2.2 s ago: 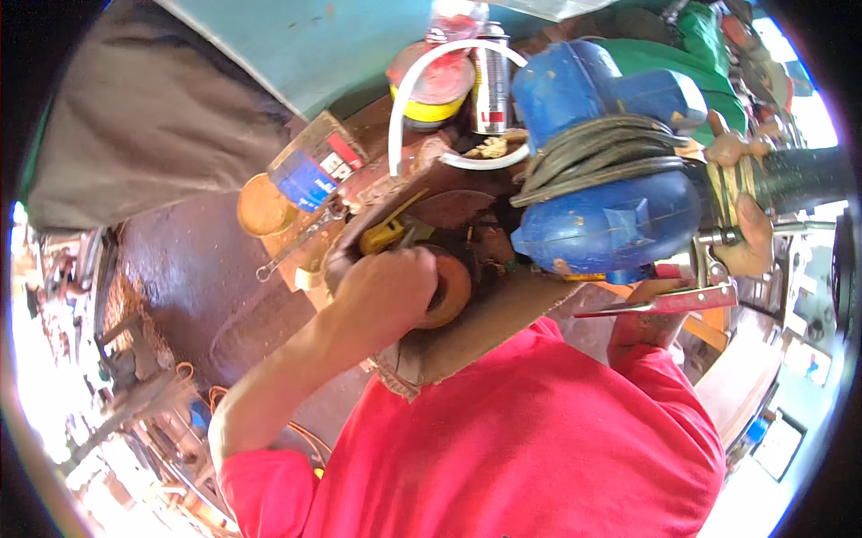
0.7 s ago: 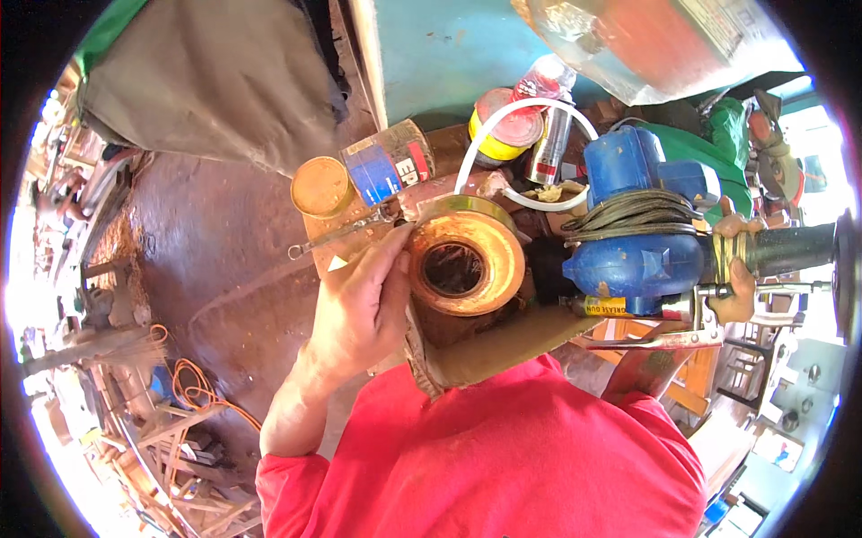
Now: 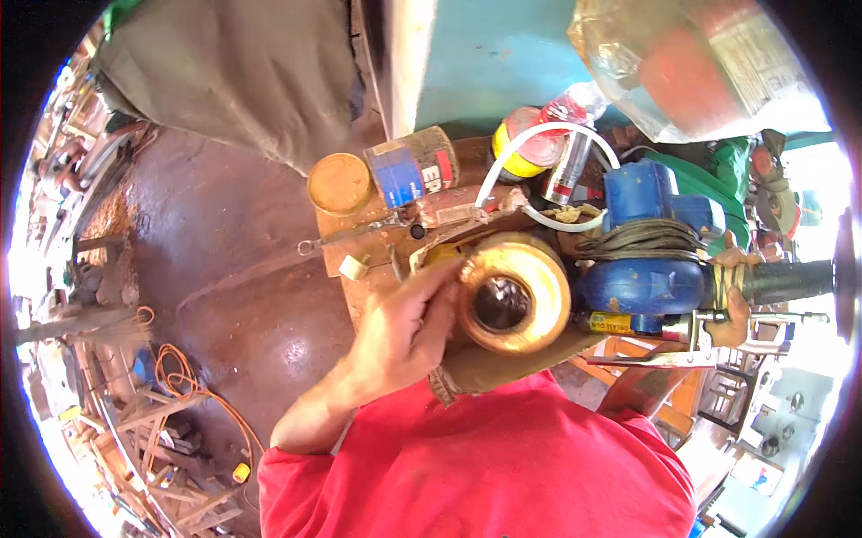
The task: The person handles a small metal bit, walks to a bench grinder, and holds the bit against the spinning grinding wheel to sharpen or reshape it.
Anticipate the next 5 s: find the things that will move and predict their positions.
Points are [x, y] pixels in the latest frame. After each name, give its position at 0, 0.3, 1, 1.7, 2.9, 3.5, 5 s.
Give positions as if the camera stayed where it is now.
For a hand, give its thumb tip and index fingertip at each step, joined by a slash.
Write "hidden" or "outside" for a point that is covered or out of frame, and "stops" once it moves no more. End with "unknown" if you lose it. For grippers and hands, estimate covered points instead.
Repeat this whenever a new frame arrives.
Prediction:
dusty gold tin can with round opening: [512, 295] [508, 312] [535, 315] [520, 318] hidden [460, 325] [460, 325]
blue electric blower and grease gun: [649, 256] [651, 257] [658, 258] [657, 265] [711, 289] [720, 260] [712, 264]
left hand: [444, 292]/[460, 269] [459, 311]/[467, 290] [472, 313]/[484, 288] [461, 315]/[472, 279] [472, 330]/[465, 326] [460, 291]/[455, 272] [521, 263]/[557, 239]
right hand: [734, 294]/[747, 249] [736, 295]/[752, 250] [737, 296]/[755, 252] [739, 300]/[755, 251] [783, 347]/[795, 306] [796, 338]/[801, 297] [782, 335]/[790, 302]

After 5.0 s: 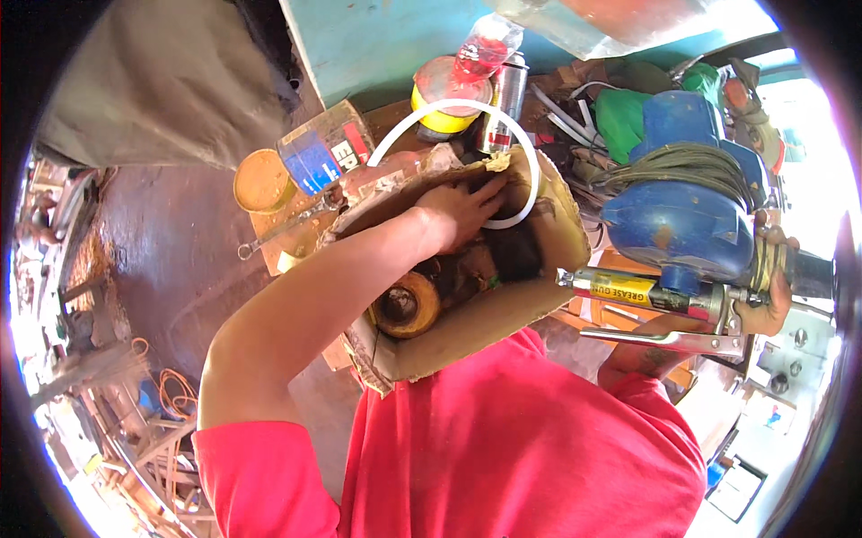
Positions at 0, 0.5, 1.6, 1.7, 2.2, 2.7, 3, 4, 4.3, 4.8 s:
blue electric blower and grease gun: [684, 199] [679, 211] [679, 217] [681, 222] [681, 215] [685, 209] [688, 218] [691, 215] [689, 218] [702, 211]
black rectangular block: [513, 250] [513, 250] [513, 250] [513, 250] [513, 250] [526, 263] [448, 266] hidden hidden hidden
left hand: [464, 227]/[501, 195] [457, 230]/[491, 206] [470, 208]/[472, 207] [470, 211]/[477, 203] [441, 198]/[428, 177] [502, 249]/[508, 236] [413, 265]/[417, 264] [493, 258]/[496, 258] [461, 264]/[469, 260] [489, 244]/[511, 228]
right hand: [779, 276]/[784, 237] [757, 294]/[779, 265] [767, 294]/[777, 257] [768, 295]/[778, 256] [750, 303]/[776, 265] [730, 285]/[770, 274] [720, 286]/[775, 282] [783, 289]/[788, 254] [776, 304]/[791, 261] [770, 303]/[797, 254]

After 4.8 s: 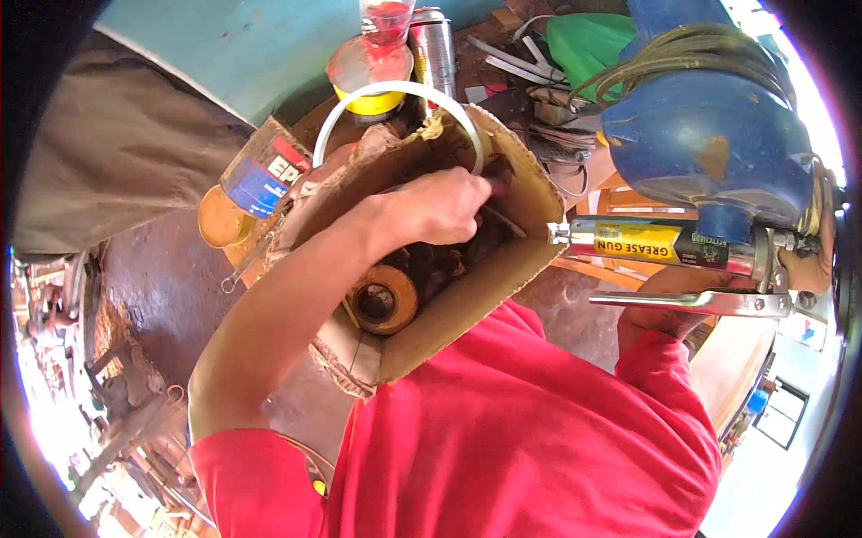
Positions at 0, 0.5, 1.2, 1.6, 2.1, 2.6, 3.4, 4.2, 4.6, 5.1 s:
blue electric blower and grease gun: [707, 132] [634, 99] [412, 201] [402, 206] [401, 205] [421, 195] [430, 201] [401, 203] stops
left hand: [468, 218]/[491, 194] [210, 321]/[209, 297] [243, 366]/[247, 351] [266, 363]/[241, 300] [441, 368]/[391, 341] [399, 371]/[385, 360] [407, 317]/[397, 303] [460, 385]/[437, 384] [671, 256]/[640, 252] [691, 204]/[673, 197]
right hand: [804, 237]/[822, 174] [782, 207]/[804, 117] [471, 158]/[491, 143] [446, 198]/[519, 145] [468, 267]/[548, 191] [516, 265]/[606, 154] [556, 212]/[612, 101] [714, 181]/[725, 115] [689, 99]/[697, 59] [674, 124]/[677, 106]

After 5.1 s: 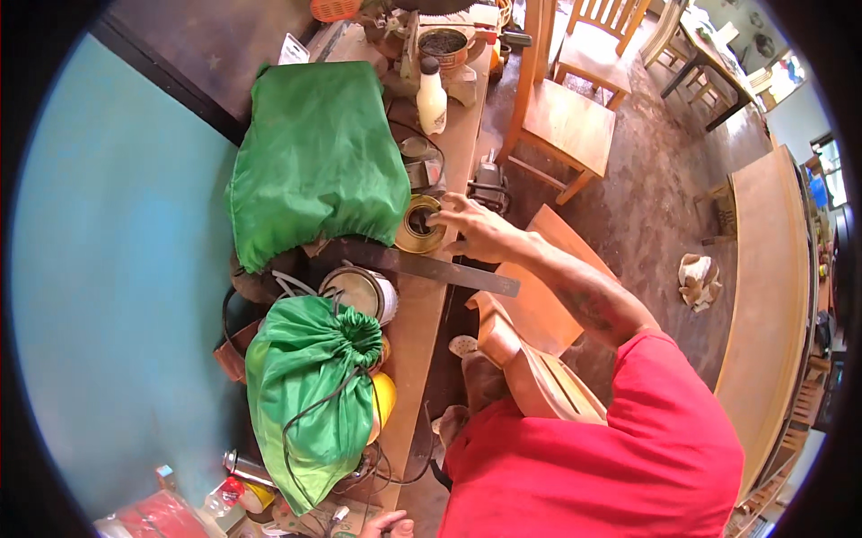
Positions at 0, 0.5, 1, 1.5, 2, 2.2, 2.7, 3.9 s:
shiny gold tin can with round opening: [420, 223] [450, 235] [413, 473] outside outside outside outside outside
left hand: [406, 522]/[396, 514] [417, 496]/[408, 484] [412, 522]/[364, 453] outside outside outside outside outside
right hand: [451, 248]/[435, 219] [486, 259]/[470, 243] [483, 474]/[456, 488] outside outside outside outside outside

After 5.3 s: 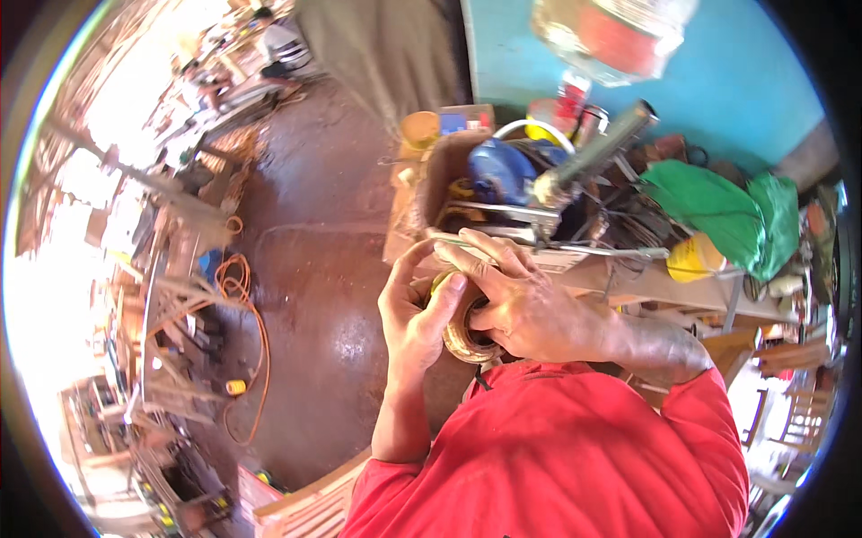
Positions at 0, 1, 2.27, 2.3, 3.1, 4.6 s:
shiny gold tin can with round opening: [467, 317] [312, 248] [351, 198] [359, 201] [424, 188] [400, 165]
small metal bit: hidden hidden [311, 154] [315, 156] [407, 215] [322, 181]
left hand: [459, 275]/[434, 244] [313, 222]/[306, 204] [343, 183]/[358, 186] [351, 184]/[366, 188] [410, 170]/[418, 173] [321, 184]/[330, 187]
right hand: [488, 329]/[487, 324] [335, 262]/[336, 256] [305, 161]/[310, 161] [310, 161]/[315, 160] [400, 223]/[413, 224] [322, 193]/[327, 193]

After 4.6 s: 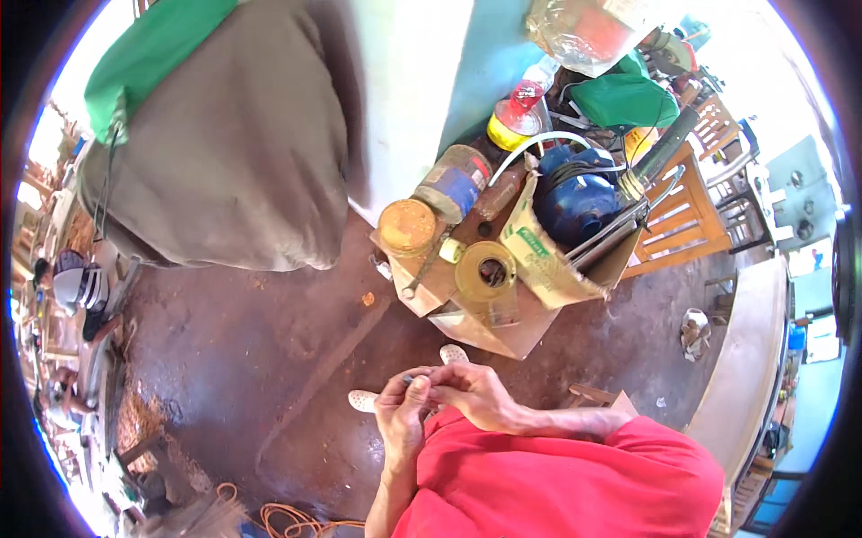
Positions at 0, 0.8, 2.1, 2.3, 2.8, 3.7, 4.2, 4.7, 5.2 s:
steel combination wrench: [427, 264] hidden [138, 379] [112, 410] [110, 455] [101, 466] [107, 474] [110, 470] [118, 465]
left hand: [423, 381]/[426, 372] [182, 408]/[189, 405] [106, 461]/[107, 459] [113, 479]/[114, 478] [147, 503]/[147, 503] [122, 470]/[126, 469] stops
right hand: [433, 386]/[429, 380] [452, 246]/[470, 250] [150, 383]/[156, 386] [119, 405]/[125, 403] [113, 449]/[116, 446] [102, 459]/[103, 456] [111, 472]/[111, 467] [112, 466]/[112, 463] [120, 458]/[121, 457]

